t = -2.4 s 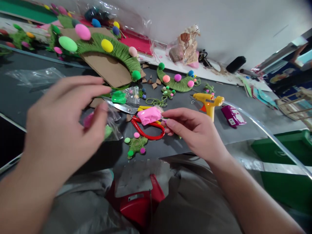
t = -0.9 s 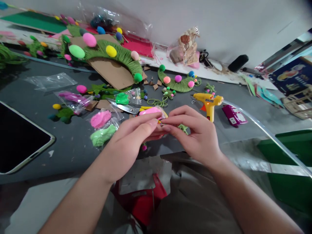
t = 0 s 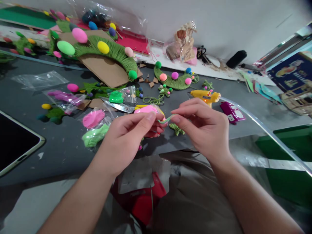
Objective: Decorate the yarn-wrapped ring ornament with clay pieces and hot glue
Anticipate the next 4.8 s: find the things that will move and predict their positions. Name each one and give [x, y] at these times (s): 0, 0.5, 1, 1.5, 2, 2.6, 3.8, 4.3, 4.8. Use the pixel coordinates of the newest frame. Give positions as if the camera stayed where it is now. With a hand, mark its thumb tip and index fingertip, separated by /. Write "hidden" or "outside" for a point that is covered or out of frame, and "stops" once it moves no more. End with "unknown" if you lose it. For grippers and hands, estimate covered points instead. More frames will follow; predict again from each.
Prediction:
small gray-green clay piece: [165, 120] [162, 120] [164, 123] [163, 125] [164, 130] hidden hidden [168, 123] [170, 122]
left hand: [157, 114]/[165, 119] [166, 123]/[163, 115] [167, 123]/[163, 113] [167, 126]/[162, 118] [166, 127]/[161, 118] [165, 122]/[161, 111] [168, 125]/[164, 116] [167, 123]/[162, 117] [171, 126]/[166, 114]
right hand: [171, 117]/[172, 117] [165, 124]/[163, 120] [163, 129]/[159, 120] [166, 130]/[163, 128] [165, 133]/[160, 131] [165, 125]/[160, 118] [165, 127]/[161, 125] [172, 124]/[171, 125] [169, 127]/[164, 119]

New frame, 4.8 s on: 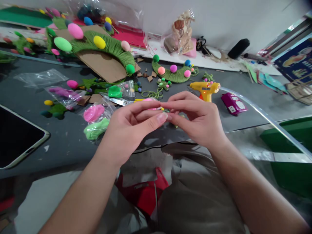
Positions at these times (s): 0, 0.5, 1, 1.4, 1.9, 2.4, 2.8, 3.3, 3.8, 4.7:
small gray-green clay piece: [167, 112] [162, 112] [161, 114] hidden hidden hidden [167, 111] [167, 112] [167, 110] [164, 121]
left hand: [167, 115]/[162, 104] [159, 109]/[156, 104] [163, 112]/[158, 104] [153, 105]/[155, 103] [151, 106]/[153, 102] [150, 105]/[152, 102] [150, 105]/[153, 102] [152, 107]/[154, 103] [158, 113]/[157, 105] [170, 118]/[166, 126]
right hand: [166, 117]/[161, 109] [168, 114]/[165, 110] [164, 117]/[160, 116] [167, 113]/[179, 120] [166, 117]/[166, 116] [168, 112]/[166, 113] [167, 115]/[160, 112] [167, 114]/[159, 108] [167, 114]/[160, 106] [160, 126]/[155, 122]

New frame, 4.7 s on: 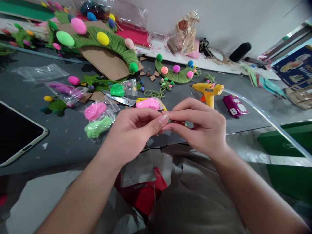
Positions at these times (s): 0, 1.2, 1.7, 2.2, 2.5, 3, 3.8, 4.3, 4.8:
small gray-green clay piece: [169, 120] hidden [170, 113] [171, 114] [175, 114] [172, 113] hidden hidden hidden
left hand: [176, 118]/[171, 126] [174, 119]/[175, 121] [169, 111]/[173, 121] [172, 119]/[171, 125] [175, 121]/[180, 118] [175, 128]/[173, 114] [180, 129]/[182, 116] [143, 110]/[146, 108] [137, 124]/[146, 116]
right hand: [165, 126]/[160, 121] [170, 120]/[161, 114] [173, 115]/[169, 105] [173, 110]/[168, 112] [171, 117]/[166, 107] [173, 113]/[171, 104] [170, 116]/[168, 113] [170, 115]/[166, 111] [159, 117]/[154, 115]

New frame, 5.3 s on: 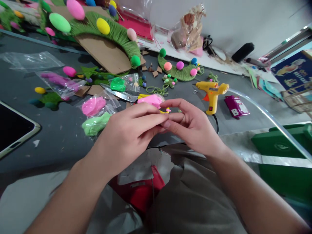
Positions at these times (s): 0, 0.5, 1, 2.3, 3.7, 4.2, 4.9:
yellow hot glue gun: [213, 90] [213, 90] [221, 98] [184, 124] hidden [184, 125] [184, 128]
left hand: [160, 124]/[171, 123] [157, 119]/[160, 114] [139, 118]/[151, 113] [141, 117]/[143, 117] [142, 123]/[152, 107] [143, 123]/[148, 107] [143, 122]/[148, 106]
right hand: [162, 125]/[161, 108] [209, 105]/[220, 107] [201, 108]/[205, 111] [179, 137]/[175, 136] unknown

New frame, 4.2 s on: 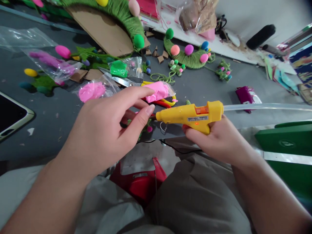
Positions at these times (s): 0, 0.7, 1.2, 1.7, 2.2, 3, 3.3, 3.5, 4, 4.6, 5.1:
yellow hot glue gun: [195, 116] [195, 118] [214, 114] [224, 111] [225, 112] [223, 112] [223, 111] [223, 111] [244, 95] [227, 82] [228, 83]
left hand: [147, 112]/[154, 93] [147, 111]/[154, 92] [144, 112]/[151, 106] [149, 114]/[155, 112] [148, 115]/[158, 112] [136, 123]/[153, 121] [136, 120]/[153, 121] [136, 120]/[152, 121] [125, 119]/[141, 109] [130, 133]/[136, 106] [130, 131]/[134, 109]
right hand: [187, 131]/[184, 131] [189, 132]/[196, 140] [197, 127]/[196, 129] [203, 124]/[201, 124] [204, 124]/[202, 124] [202, 125]/[201, 127] [202, 124]/[200, 125] [203, 125]/[201, 126] [217, 109]/[219, 109] [211, 89]/[214, 99] [214, 96]/[217, 103]

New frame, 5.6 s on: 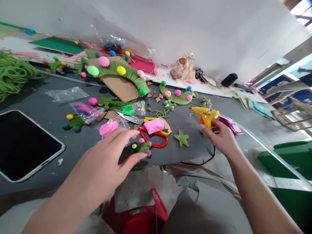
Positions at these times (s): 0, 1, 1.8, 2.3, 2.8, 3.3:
green yarn star with colored clay balls: [142, 148] [142, 148] [142, 149] [178, 114] [176, 116] [176, 116]
left hand: [138, 150]/[137, 136] [129, 114]/[132, 103] [132, 111]/[133, 106] stops
right hand: [200, 125]/[204, 125] [182, 145]/[184, 133] [150, 155]/[150, 145] [176, 120]/[183, 117] [179, 140]/[186, 131] [180, 147]/[185, 135]

